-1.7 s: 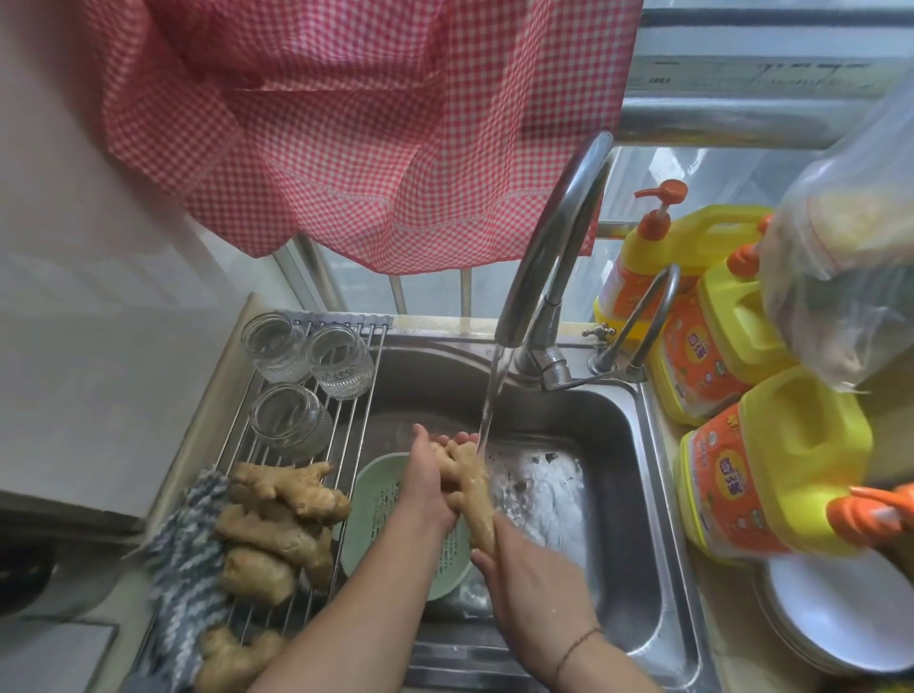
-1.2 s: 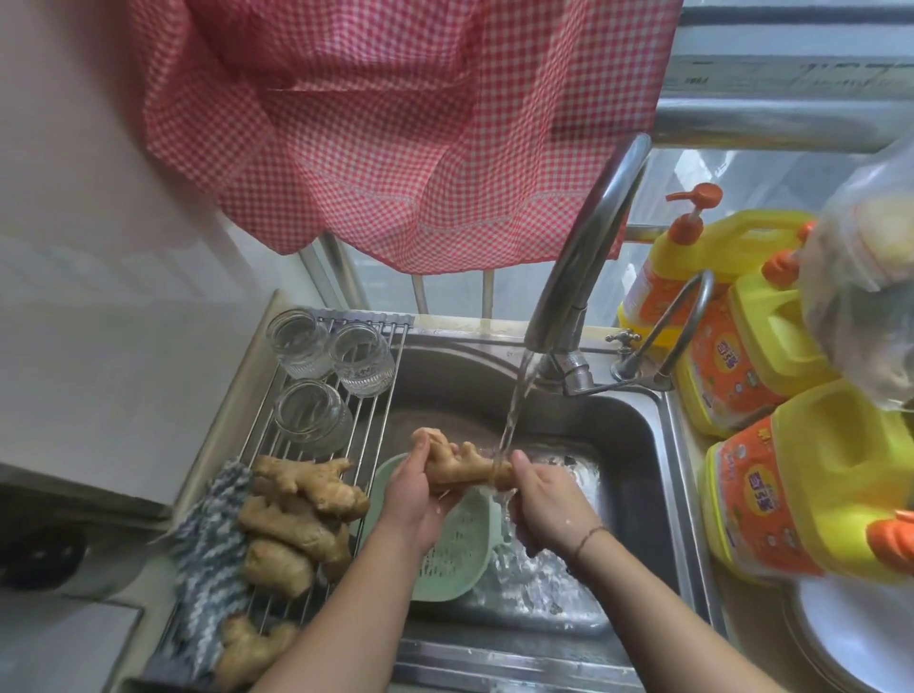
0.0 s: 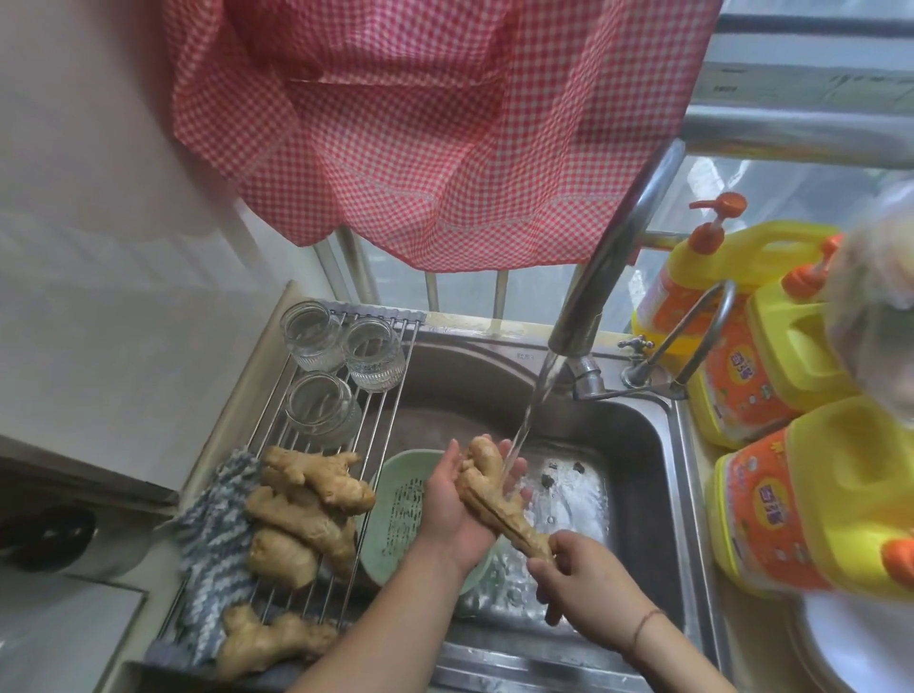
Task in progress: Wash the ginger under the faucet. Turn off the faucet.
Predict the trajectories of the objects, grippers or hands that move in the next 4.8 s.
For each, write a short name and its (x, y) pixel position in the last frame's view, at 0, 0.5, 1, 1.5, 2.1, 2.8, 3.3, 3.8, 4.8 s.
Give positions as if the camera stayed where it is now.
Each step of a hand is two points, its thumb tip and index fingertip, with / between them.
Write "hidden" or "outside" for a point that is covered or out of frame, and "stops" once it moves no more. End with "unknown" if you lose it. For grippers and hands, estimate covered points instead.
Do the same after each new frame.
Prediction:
long branched ginger root: (496, 500) (483, 483) (502, 499) (503, 490) (487, 454) (468, 501) (474, 506) (473, 517) (464, 551)
left hand: (464, 439)/(499, 441) (453, 433)/(480, 435) (466, 444)/(508, 446) (491, 453)/(511, 441) (469, 436)/(486, 425) (445, 496)/(419, 447) (446, 502)/(420, 451) (450, 512)/(420, 464) (443, 547)/(421, 505)
right hand: (530, 560)/(543, 574) (517, 521)/(513, 505) (490, 565)/(512, 542) (571, 473)/(571, 462) (497, 501)/(502, 473) (530, 497)/(524, 486) (643, 395)/(659, 362) (633, 369)/(716, 339) (516, 538)/(508, 534)

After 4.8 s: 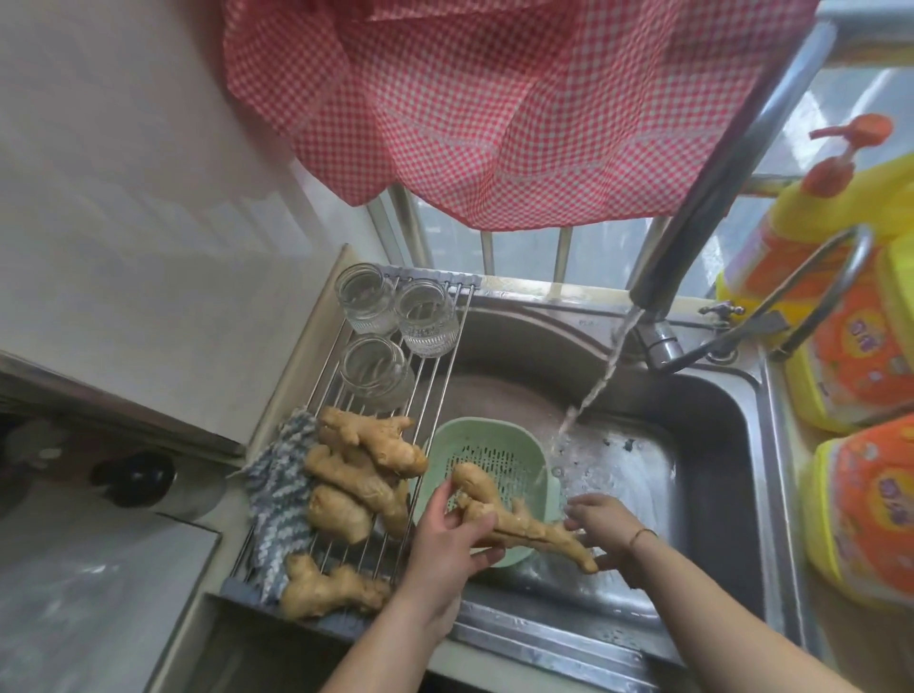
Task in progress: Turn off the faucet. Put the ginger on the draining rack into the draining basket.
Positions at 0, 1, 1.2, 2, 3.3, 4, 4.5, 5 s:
long branched ginger root: (517, 523) (518, 528) (534, 528) (547, 525) (548, 529) (588, 524) (566, 482) (409, 467)
green plastic draining basket: (486, 486) (544, 517) (579, 519) (647, 482) (623, 495) (629, 530) (545, 572) (291, 558)
left hand: (495, 517)/(474, 473) (500, 523)/(477, 489) (517, 527)/(489, 485) (534, 539)/(510, 502) (528, 542)/(514, 503) (551, 506)/(521, 434) (490, 493)/(503, 493) (305, 487)/(331, 479)
right hand: (572, 514)/(564, 509) (595, 514)/(582, 499) (625, 524)/(616, 475) (690, 518)/(693, 468) (685, 490)/(700, 457) (674, 517)/(677, 485) (663, 489)/(661, 462) (491, 566)/(487, 585)

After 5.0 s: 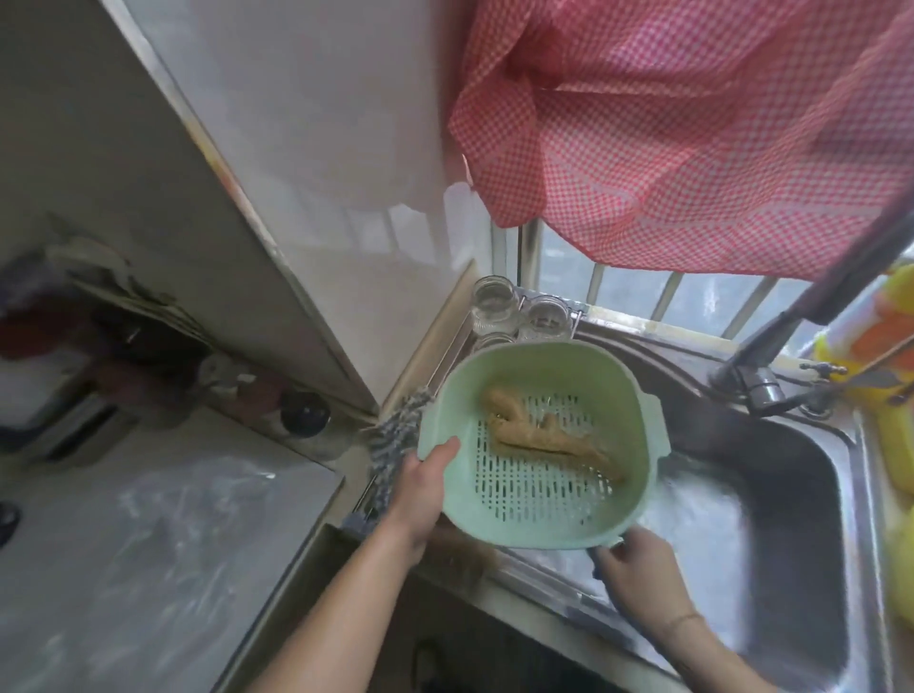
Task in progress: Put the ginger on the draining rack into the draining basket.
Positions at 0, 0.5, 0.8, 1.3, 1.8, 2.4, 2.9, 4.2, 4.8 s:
long branched ginger root: (543, 440) (407, 459) (373, 476) (319, 494) (329, 507) (354, 515) (343, 515) (361, 517) (345, 510)
green plastic draining basket: (543, 444) (402, 463) (365, 481) (344, 516) (352, 517) (355, 521) (343, 521) (365, 523) (363, 513)
ginger root with wide forked end: (454, 554) (454, 554) (467, 546) (343, 530) (334, 557) (354, 556) (341, 558) (359, 562) (356, 550)
curved ginger root: (477, 435) (477, 435) (477, 435) (477, 435) (477, 435) (477, 435) (458, 425) (392, 469) (358, 449)
knobby ginger root: (492, 419) (492, 419) (492, 419) (492, 419) (492, 419) (492, 419) (492, 419) (484, 412) (375, 473)
left hand: (456, 439)/(472, 439) (322, 478)/(345, 472) (292, 497)/(316, 490) (271, 527)/(296, 534) (276, 535)/(309, 541) (275, 542)/(304, 541) (259, 541)/(292, 542) (279, 536)/(309, 540) (282, 527)/(312, 532)
right hand: (595, 543)/(597, 554) (461, 615)/(468, 575) (489, 580)/(501, 571) (376, 540)/(388, 533) (367, 534)/(369, 516) (478, 475)/(504, 480) (482, 471)/(492, 468) (495, 442)/(498, 437) (399, 536)/(407, 490)

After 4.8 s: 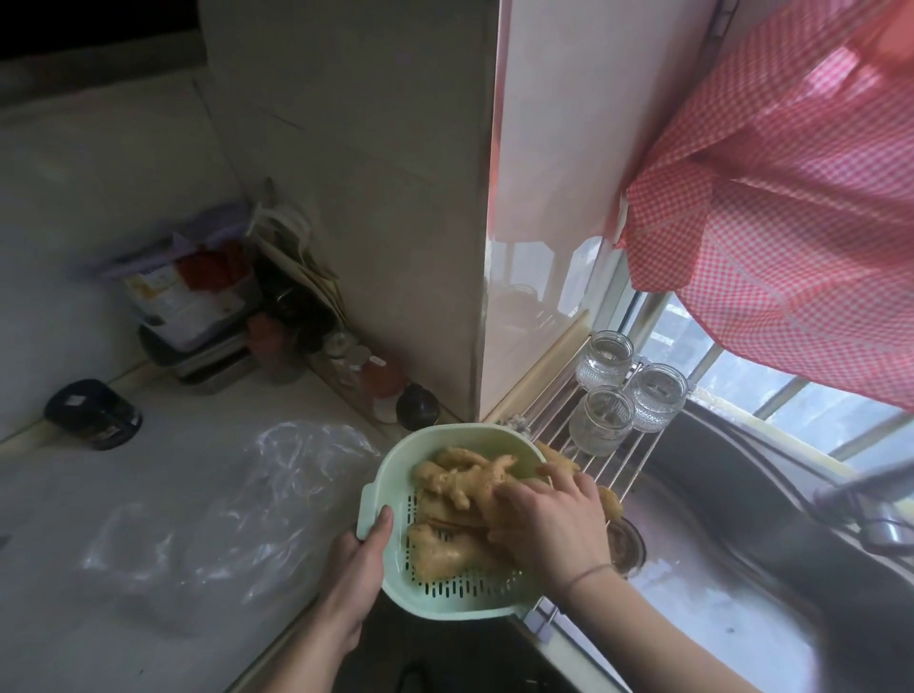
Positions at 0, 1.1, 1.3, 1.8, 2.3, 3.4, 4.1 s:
long branched ginger root: (446, 512) (416, 517) (414, 498) (404, 513) (399, 519) (243, 525) (195, 520)
green plastic draining basket: (461, 520) (441, 525) (447, 519) (430, 528) (432, 536) (293, 582) (252, 531)
ginger root with wide forked end: (450, 553) (430, 560) (418, 563) (459, 566) (459, 577) (336, 620) (295, 551)
curved ginger root: (464, 457) (432, 463) (438, 458) (415, 462) (409, 470) (214, 511) (162, 502)
knobby ginger root: (476, 486) (451, 499) (454, 486) (444, 499) (445, 511) (308, 536) (261, 506)
thick elongated ginger root: (578, 477) (556, 461) (438, 532) (410, 567) (406, 576) (236, 657) (225, 590)
short round ginger piece: (549, 517) (549, 517) (549, 517) (549, 517) (577, 478) (252, 581) (223, 545)
left hand: (389, 509)/(410, 521) (367, 515)/(384, 528) (373, 508)/(391, 519) (355, 524)/(373, 532) (356, 526)/(371, 534) (172, 594)/(215, 585) (169, 576)/(170, 570)
right hand: (494, 553)/(509, 512) (557, 504)/(573, 470) (470, 573)/(465, 534) (577, 500)/(577, 483) (553, 497)/(579, 462) (391, 536)/(400, 515) (330, 474)/(330, 459)

